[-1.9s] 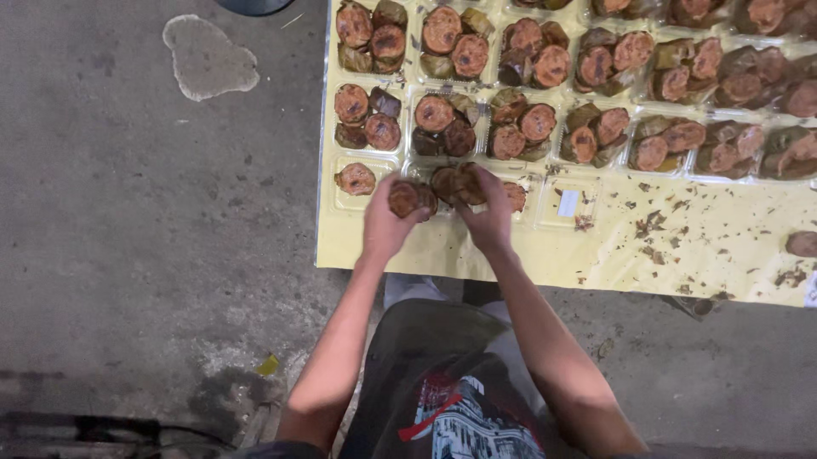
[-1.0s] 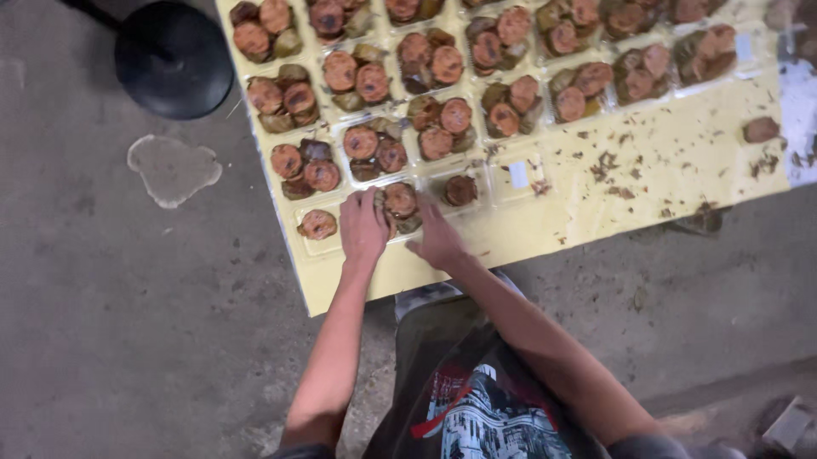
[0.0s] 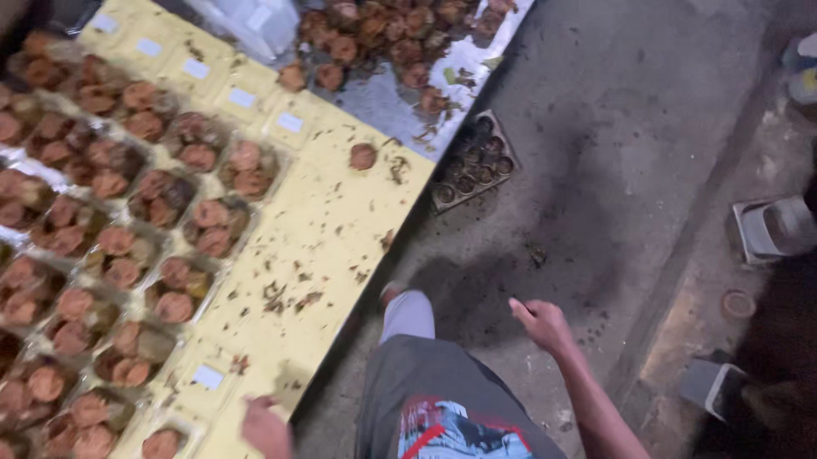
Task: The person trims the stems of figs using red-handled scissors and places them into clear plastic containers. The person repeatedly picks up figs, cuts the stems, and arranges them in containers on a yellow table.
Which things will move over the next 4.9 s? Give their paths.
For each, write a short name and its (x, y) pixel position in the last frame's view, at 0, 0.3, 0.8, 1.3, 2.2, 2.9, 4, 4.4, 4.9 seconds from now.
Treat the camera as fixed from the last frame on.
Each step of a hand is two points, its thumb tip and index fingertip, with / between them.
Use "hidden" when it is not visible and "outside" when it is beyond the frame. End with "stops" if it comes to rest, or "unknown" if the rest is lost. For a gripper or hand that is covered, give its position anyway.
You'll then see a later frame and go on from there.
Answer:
bunch of leaf-wrapped brown pieces: hidden hidden outside outside outside outside outside outside (565, 146)
left hand: (249, 394)/(266, 394) (408, 241)/(401, 232) (481, 18)/outside outside outside outside outside outside (587, 159)/(533, 167)
right hand: (516, 308)/(521, 315) (524, 197)/(528, 172) (599, 49)/(599, 38) outside outside outside outside outside outside

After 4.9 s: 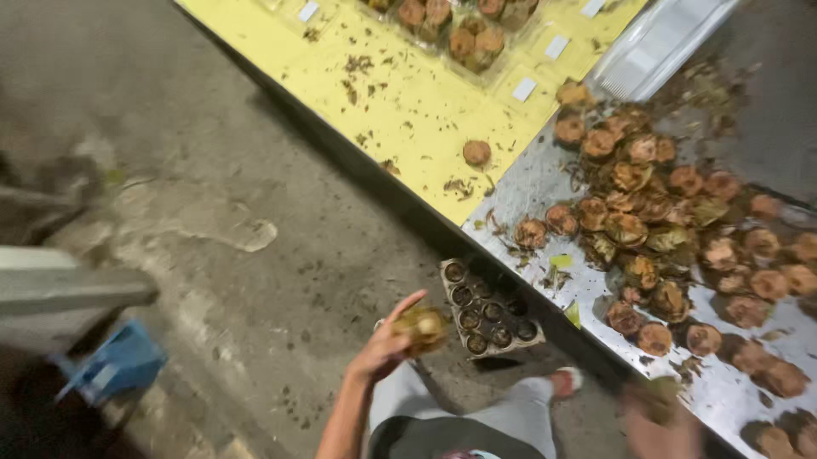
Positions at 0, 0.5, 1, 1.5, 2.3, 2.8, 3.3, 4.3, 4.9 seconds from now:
bunch of leaf-wrapped brown pieces: (421, 329) (198, 257) (118, 78) outside outside outside outside outside outside
round leaf-wrapped brown piece: (656, 400) (318, 178) outside outside outside outside outside outside outside
left hand: (394, 339)/(412, 298) (164, 273)/(218, 244) (93, 91)/(141, 92) outside outside outside outside outside outside
right hand: (662, 383)/(657, 380) (324, 180)/(319, 169) outside outside outside outside outside outside outside

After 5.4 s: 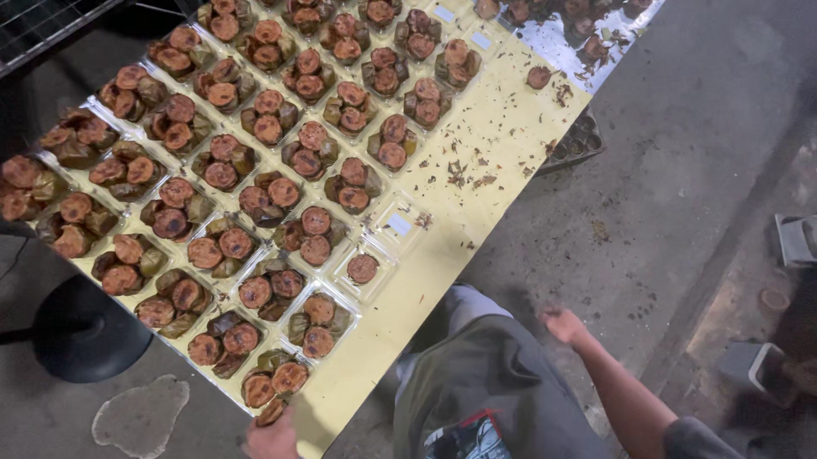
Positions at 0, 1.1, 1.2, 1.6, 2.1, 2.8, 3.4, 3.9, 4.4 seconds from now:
left hand: (291, 398)/(264, 405) (373, 335)/(366, 340) (416, 299)/(420, 308) (553, 192)/(537, 193) (622, 112)/(607, 117) outside outside outside outside
right hand: (533, 310)/(536, 308) (608, 279)/(610, 293) (622, 272)/(624, 275) (681, 190)/(669, 204) (742, 102)/(735, 105) outside outside outside outside

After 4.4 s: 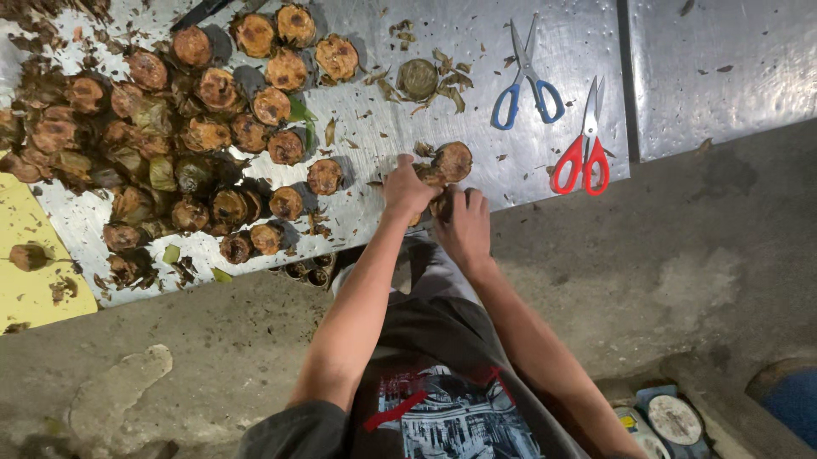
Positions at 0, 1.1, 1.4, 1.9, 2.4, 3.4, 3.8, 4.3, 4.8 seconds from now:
bunch of leaf-wrapped brown pieces: (428, 176) (247, 346) (197, 413) outside outside outside outside outside outside
bunch of green leaf-wrapped pieces: (446, 204) (448, 156) (460, 171) (237, 337) (40, 335) outside outside outside outside
left hand: (443, 188)/(409, 158) (250, 348)/(238, 324) (191, 419)/(191, 394) outside outside outside outside outside outside
right hand: (439, 219)/(455, 183) (435, 174)/(450, 130) (434, 176)/(467, 144) (223, 333)/(238, 319) (33, 344)/(36, 312) outside outside outside outside

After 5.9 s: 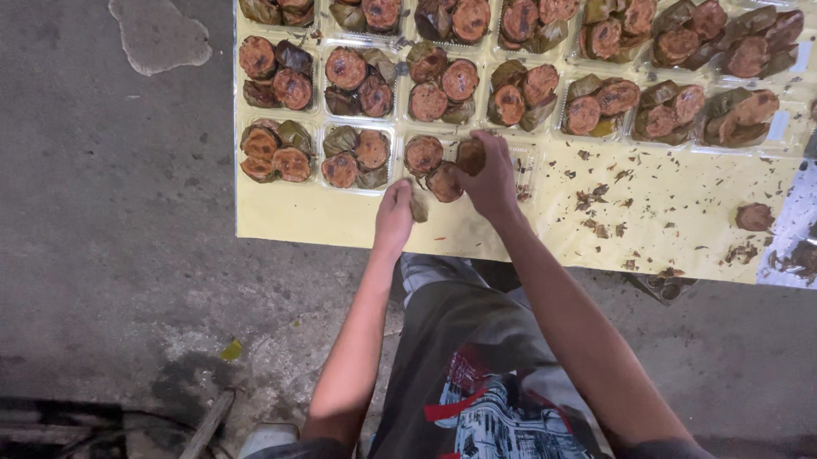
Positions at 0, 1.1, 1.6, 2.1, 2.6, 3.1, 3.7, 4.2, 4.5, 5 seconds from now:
bunch of green leaf-wrapped pieces: (470, 157) (455, 151) (454, 150) (454, 151) (454, 151) (454, 151) hidden hidden hidden hidden
left hand: (406, 185)/(407, 181) (414, 184)/(399, 176) (416, 178)/(396, 176) (435, 196)/(402, 168) (431, 185)/(402, 164) (387, 182)/(401, 190) (559, 274)/(554, 248) (800, 360)/(796, 345) (787, 325)/(784, 310) outside
right hand: (452, 174)/(472, 134) (457, 164)/(458, 145) (457, 176)/(468, 150) (500, 208)/(489, 211) (511, 200)/(501, 200) (514, 208)/(501, 208) (629, 320)/(624, 302) outside outside outside

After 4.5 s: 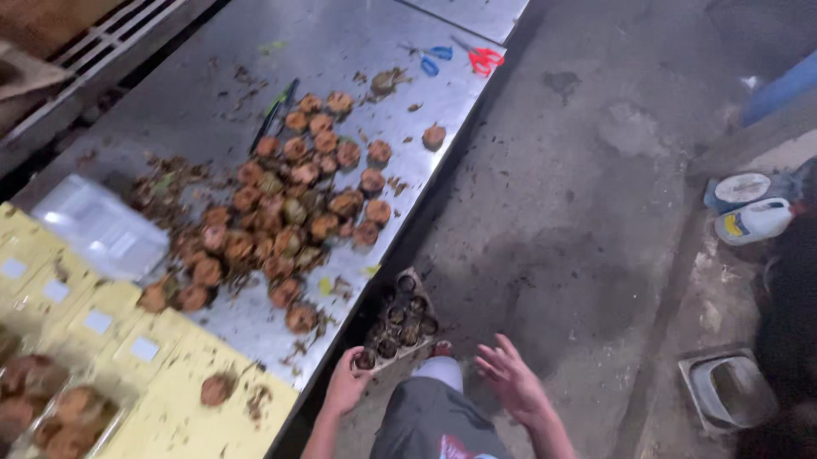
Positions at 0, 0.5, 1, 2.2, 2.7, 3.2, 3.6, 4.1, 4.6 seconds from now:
red-handled scissors: (483, 59) (483, 59) (483, 59) (489, 102) (546, 105) (564, 102) (548, 95) (539, 94) (536, 99)
round leaf-wrapped brown piece: (347, 153) (347, 153) (347, 153) (420, 95) (500, 104) (477, 134) (443, 76) stops
round leaf-wrapped brown piece: (434, 136) (434, 136) (434, 136) (434, 136) (434, 136) (434, 136) (440, 134) (441, 101) (441, 101)
round leaf-wrapped brown piece: (338, 103) (338, 103) (338, 103) (338, 103) (338, 103) (338, 103) (338, 103) (344, 106) (396, 95)
left hand: (370, 364)/(364, 351) (451, 204)/(452, 210) (468, 180)/(462, 192) (416, 97)/(410, 93) (514, 110)/(486, 106) (475, 128)/(468, 136) (448, 136)/(434, 134) (348, 109)/(332, 124) (402, 97)/(380, 101)
right hand: (504, 346)/(491, 340) (570, 204)/(559, 210) (493, 71)/(494, 50) (485, 113)/(479, 109) (539, 114)/(538, 123) (556, 110)/(556, 117) (537, 101)/(540, 111) (528, 99)/(531, 110) (526, 108)/(523, 114)

